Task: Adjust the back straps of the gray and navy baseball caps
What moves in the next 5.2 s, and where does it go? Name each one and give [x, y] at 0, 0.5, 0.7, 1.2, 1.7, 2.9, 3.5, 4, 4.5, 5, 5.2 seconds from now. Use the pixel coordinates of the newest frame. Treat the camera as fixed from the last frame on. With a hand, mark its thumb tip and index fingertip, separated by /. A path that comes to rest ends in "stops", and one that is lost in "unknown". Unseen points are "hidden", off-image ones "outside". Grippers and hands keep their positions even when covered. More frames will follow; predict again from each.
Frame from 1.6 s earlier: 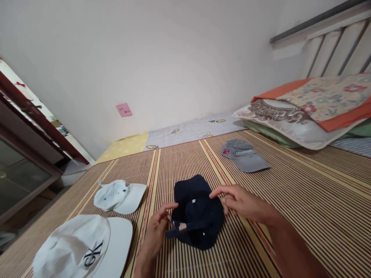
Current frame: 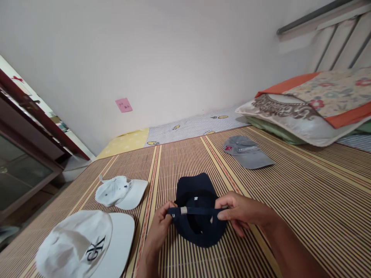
left hand: [177, 211]/[175, 217] [179, 214]/[175, 217] [178, 215]/[174, 218] [181, 220]/[182, 213] [184, 229]/[185, 226] [189, 217]/[187, 221] [172, 203]/[186, 207] [187, 232]/[189, 216] [189, 222]/[188, 221] [193, 228]/[191, 221] [196, 232]/[192, 224]
right hand: [216, 217]/[221, 219] [220, 233]/[206, 218] [218, 233]/[205, 231] [211, 217]/[206, 217] [208, 217]/[198, 212] [202, 220]/[198, 226] [207, 203]/[200, 206] [219, 214]/[211, 212] [220, 213]/[218, 217] stops

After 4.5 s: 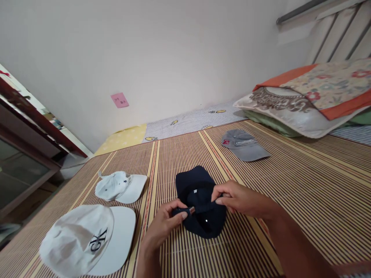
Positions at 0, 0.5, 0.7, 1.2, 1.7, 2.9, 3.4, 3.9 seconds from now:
left hand: [188, 213]/[187, 211] [192, 218]/[190, 211] [194, 221]/[191, 214] [193, 216]/[188, 216] [193, 216]/[188, 220] [188, 211]/[188, 213] [189, 210]/[188, 212] [184, 211]/[182, 213]
right hand: [218, 203]/[216, 207] [217, 202]/[215, 206] [217, 202]/[214, 206] [216, 202]/[215, 206] [217, 208]/[213, 209] [218, 203]/[217, 206] [219, 201]/[220, 205] [219, 196]/[216, 196]

